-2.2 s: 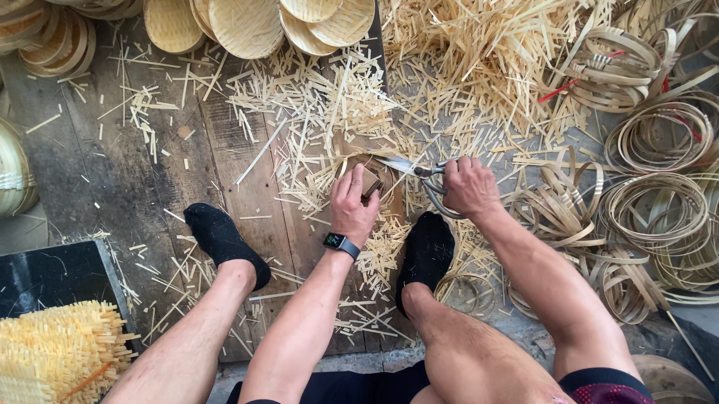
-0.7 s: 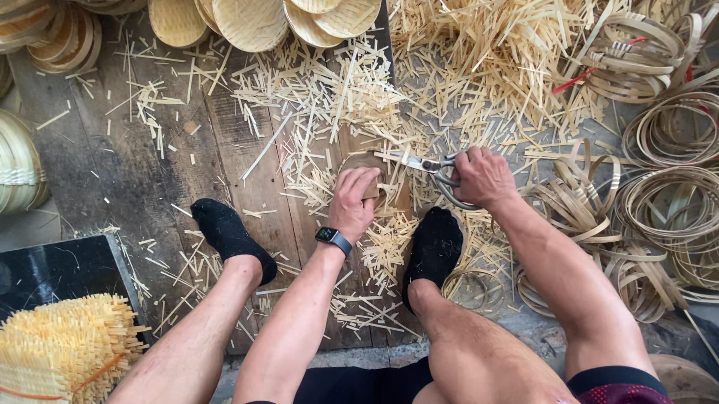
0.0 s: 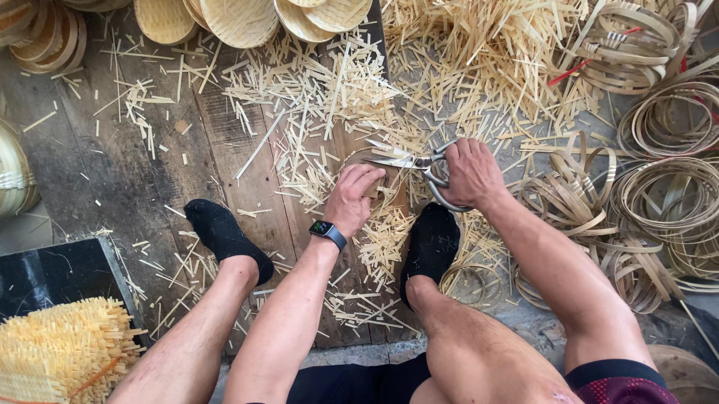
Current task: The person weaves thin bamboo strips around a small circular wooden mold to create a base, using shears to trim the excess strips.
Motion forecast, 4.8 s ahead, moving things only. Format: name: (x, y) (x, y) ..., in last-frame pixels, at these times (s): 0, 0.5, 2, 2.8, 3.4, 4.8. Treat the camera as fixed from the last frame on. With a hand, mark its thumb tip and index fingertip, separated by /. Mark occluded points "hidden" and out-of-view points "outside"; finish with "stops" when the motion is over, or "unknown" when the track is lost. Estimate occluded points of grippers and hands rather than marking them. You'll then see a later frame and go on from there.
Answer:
large metal shears: (422, 164) (465, 121) (471, 118) stops
round wooden mold with handle: (366, 176) (371, 174) (380, 199) (373, 180) (374, 191) (409, 172)
round woven bamboo tray: (364, 156) (371, 155) (379, 176) (372, 181) (374, 188) (271, 72)
left hand: (362, 195)/(382, 172) (361, 195)/(381, 172) (365, 182)/(358, 170) (344, 177)/(346, 179) (358, 200)/(358, 201) (236, 105)/(260, 95)
right hand: (434, 174)/(459, 156) (473, 145)/(497, 140) (401, 178)/(406, 185) (410, 174)/(411, 178) (400, 183)/(409, 184) (427, 168)/(420, 167)

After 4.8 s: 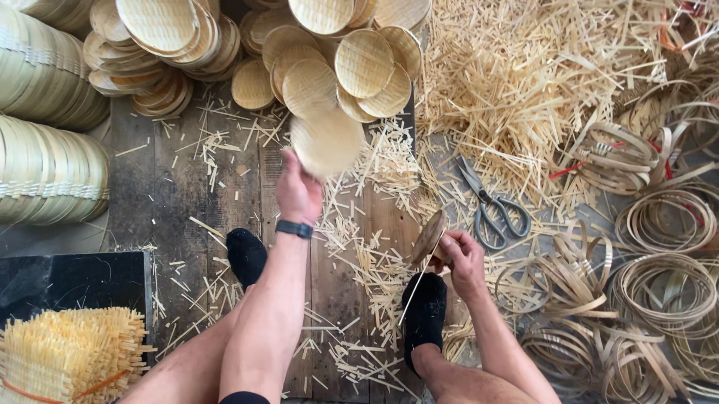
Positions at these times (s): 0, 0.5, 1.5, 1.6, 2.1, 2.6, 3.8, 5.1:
large metal shears: (484, 198) (484, 198) (484, 198) (484, 198) (484, 198) (484, 198) (484, 198) (319, 209)
round wooden mold with handle: (428, 239) (389, 248) (392, 259) stops
round woven bamboo tray: (327, 140) (326, 85) stops
stack of woven bamboo mats: hidden hidden outside outside outside outside (121, 220) (162, 197)
orange binding strip: hidden hidden outside outside outside outside hidden (197, 196)
left hand: (298, 160)/(315, 156) (377, 236)/(376, 230) (78, 382)/(75, 399) outside outside outside (77, 220)/(79, 236) (151, 200)/(143, 196)
right hand: (445, 239)/(439, 237) (414, 243)/(404, 239) (440, 258)/(440, 249) (434, 256)/(435, 245) (424, 255)/(428, 246) (436, 257)/(435, 248) (469, 241)/(468, 236) (336, 224)/(353, 191)

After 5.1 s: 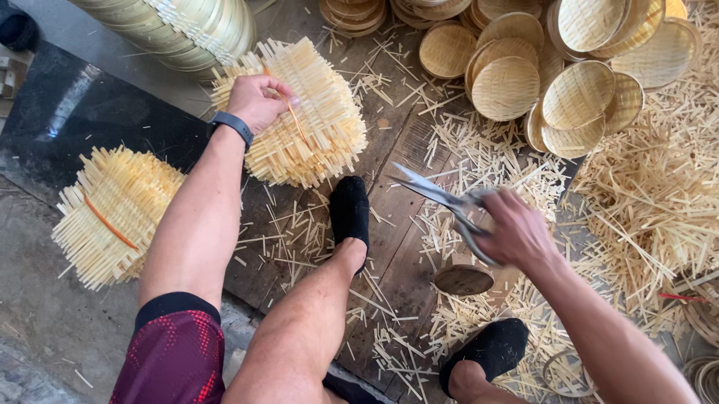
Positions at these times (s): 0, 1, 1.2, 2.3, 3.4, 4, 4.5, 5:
large metal shears: (457, 205) (547, 253) (581, 292) (571, 303) stops
orange binding strip: (295, 119) (212, 25) (212, 25) (212, 25) hidden hidden hidden hidden
single woven bamboo mat: hidden hidden hidden (454, 259) (453, 255) (440, 241) (487, 272) (487, 272)
thin bamboo rim ring: hidden hidden hidden hidden hidden hidden outside (529, 371)
left hand: (295, 104)/(289, 97) (233, 95)/(224, 94) (239, 118)/(233, 118) (444, 259)/(436, 240) (434, 246)/(431, 239) (428, 237)/(419, 219) (558, 294)/(560, 282) (574, 283)/(560, 324)
right hand: (458, 226)/(482, 205) (521, 273)/(547, 289) (547, 308)/(576, 324) (487, 278)/(491, 270) (489, 273)/(495, 267) (615, 334)/(623, 337) outside (568, 346)/(581, 337)

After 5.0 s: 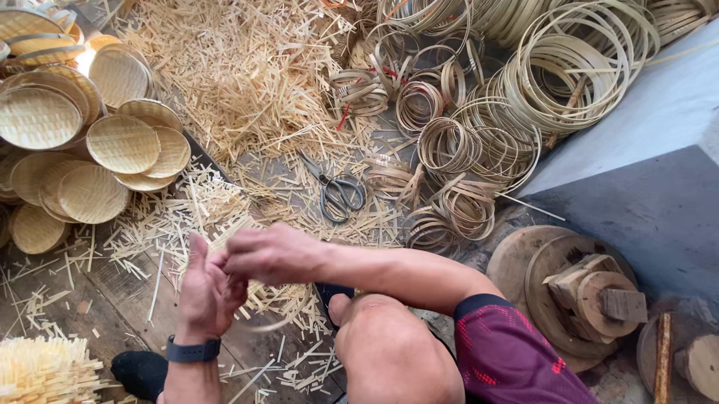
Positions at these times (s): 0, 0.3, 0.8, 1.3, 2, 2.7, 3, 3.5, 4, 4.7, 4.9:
single woven bamboo mat: (240, 259) (240, 259) (240, 259) (240, 259) (240, 259) (240, 259) (240, 259) (240, 259) (250, 246) (238, 252) (216, 252)
thin bamboo rim ring: (256, 314) (269, 318) (213, 277) (213, 273) (246, 260) (247, 257) (249, 260) (250, 264) (255, 250) (244, 256) (220, 252)
left hand: (193, 242)/(240, 259) (191, 255)/(229, 286) (163, 256)/(178, 268) (165, 250)/(165, 264) (218, 270)/(214, 269) (224, 268)/(217, 269) (223, 268)/(218, 268) (225, 270)/(217, 268) (236, 225)/(239, 226) (232, 227)/(235, 233) (215, 236)/(207, 226)
right hand: (242, 273)/(230, 263) (244, 284)/(235, 278) (212, 226)/(218, 241) (201, 226)/(230, 236) (263, 238)/(264, 233) (264, 237)/(265, 234) (266, 240)/(267, 233) (264, 245)/(272, 240) (259, 274)/(267, 281) (241, 225)/(258, 226) (265, 158)/(280, 159)

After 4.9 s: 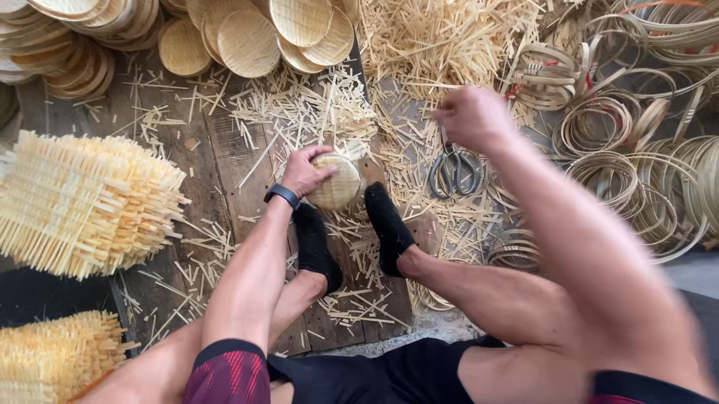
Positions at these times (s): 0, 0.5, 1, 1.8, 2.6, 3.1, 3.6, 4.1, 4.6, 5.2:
large metal shears: (451, 154) (459, 165) (461, 151) (471, 159) (469, 204) (423, 174) (435, 164) (434, 160) (422, 160) (431, 161)
round wooden mold with handle: hidden (357, 191) (369, 161) (377, 157) (373, 154) (378, 158) (382, 159) stops
single woven bamboo mat: (334, 181) (365, 181) (368, 154) (375, 148) (370, 143) (374, 144) (377, 144) (376, 148) stops
loose bamboo ring: hidden hidden (554, 150) (564, 134) (566, 104) stops
left hand: (337, 165)/(334, 151) (361, 218)/(360, 203) (363, 181)/(365, 155) (377, 178)/(370, 149) (376, 171)/(363, 145) (386, 173)/(365, 149) (382, 181)/(376, 151) (391, 177)/(383, 155) (386, 181)/(385, 155) (391, 180)/(376, 154)
right hand: (435, 121)/(445, 128) (453, 208)/(462, 176) (464, 183)/(479, 165) (519, 160)/(530, 152) (457, 217)/(472, 225) (442, 190)/(453, 185) (458, 172)/(466, 167) (454, 170)/(466, 159) (447, 170)/(461, 157) (453, 168)/(465, 160)

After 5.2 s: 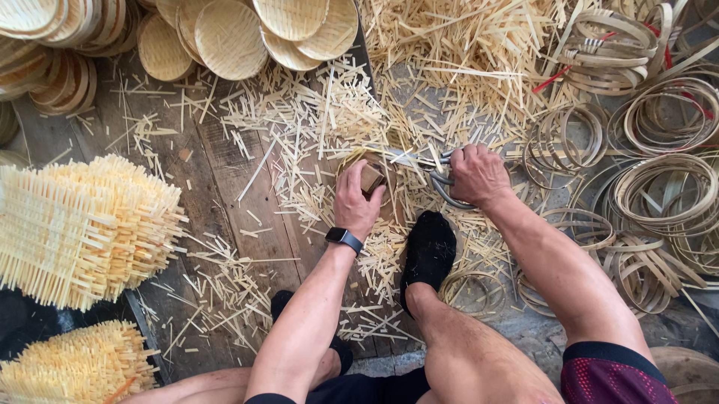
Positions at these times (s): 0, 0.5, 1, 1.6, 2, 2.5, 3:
large metal shears: (427, 164) (431, 168) (425, 163) (419, 166) (460, 127) (457, 117) (457, 117)
round wooden mold with handle: (366, 177) (363, 180) (364, 180) (368, 183) (375, 190) (375, 190) (380, 182)
single woven bamboo mat: (363, 157) (362, 159) (364, 159) (366, 162) (368, 163) (381, 171) (379, 183)
left hand: (381, 188)/(362, 161) (380, 192)/(370, 162) (383, 193)/(377, 164) (368, 200)/(384, 177) (359, 182)/(345, 158) (363, 186)/(355, 180) (354, 192)/(361, 192)
right hand: (451, 171)/(466, 162) (455, 174)/(469, 164) (456, 170)/(466, 161) (438, 178)/(457, 159) (457, 161)/(482, 147) (399, 176)/(402, 175) (404, 193)/(405, 198)

